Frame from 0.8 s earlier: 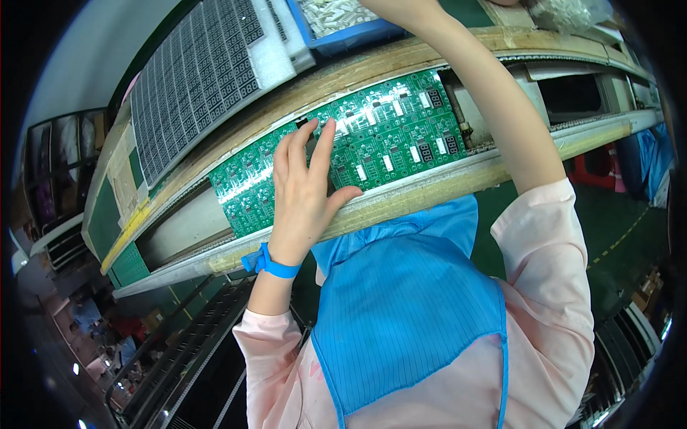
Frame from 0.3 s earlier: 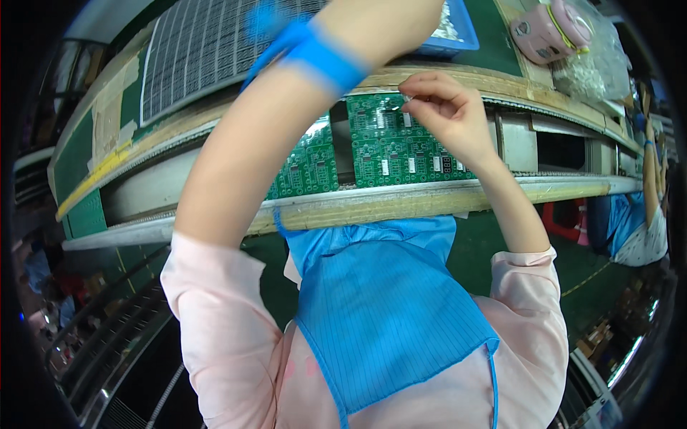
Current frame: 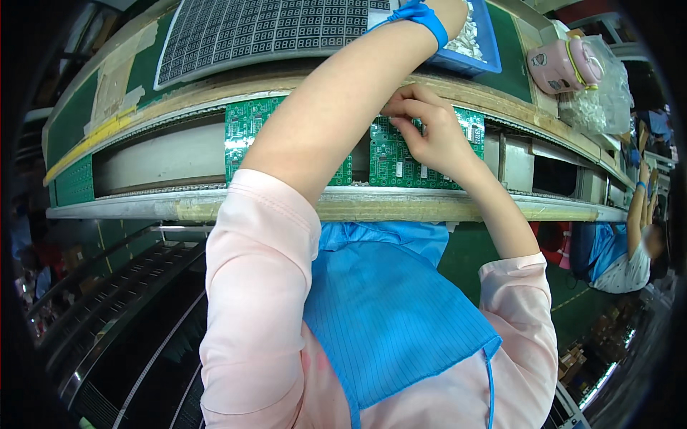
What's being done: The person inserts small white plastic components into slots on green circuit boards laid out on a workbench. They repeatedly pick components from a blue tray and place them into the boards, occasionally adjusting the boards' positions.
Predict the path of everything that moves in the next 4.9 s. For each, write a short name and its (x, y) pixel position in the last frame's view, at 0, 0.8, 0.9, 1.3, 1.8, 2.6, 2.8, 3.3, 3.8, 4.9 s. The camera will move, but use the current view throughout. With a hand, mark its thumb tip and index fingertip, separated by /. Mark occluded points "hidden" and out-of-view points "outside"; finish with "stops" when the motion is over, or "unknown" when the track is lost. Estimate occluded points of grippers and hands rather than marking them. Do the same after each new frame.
small white plastic connector: hidden hidden hidden hidden (355, 171) (374, 176) (376, 166) (374, 175) hidden (368, 163)
left hand: (449, 12)/(446, 14) (463, 4)/(465, 9) outside/(475, 2) (421, 86)/(412, 64) (358, 187)/(361, 168) (368, 179)/(368, 171) (370, 173)/(369, 164) (366, 184)/(371, 172) (361, 181)/(364, 172) (361, 178)/(370, 167)
right hand: (398, 120)/(388, 111) (391, 121)/(385, 103) (389, 122)/(384, 104) (391, 133)/(379, 113) (380, 88)/(386, 71) (340, 50)/(360, 38) (345, 48)/(357, 42) (358, 45)/(357, 51) (356, 39)/(360, 44) (466, 132)/(463, 113)

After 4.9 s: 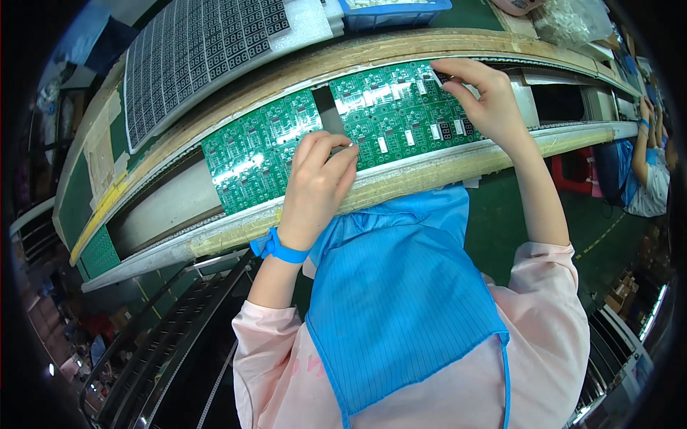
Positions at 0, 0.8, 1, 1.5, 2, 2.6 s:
black seven-segment display: (441, 76) (433, 83) (434, 82) (429, 89) stops
right hand: (442, 83)/(431, 64) (433, 96)/(430, 87) (432, 96)/(431, 87) (430, 93)/(429, 88) (439, 91)/(443, 91) (434, 94)/(427, 82)

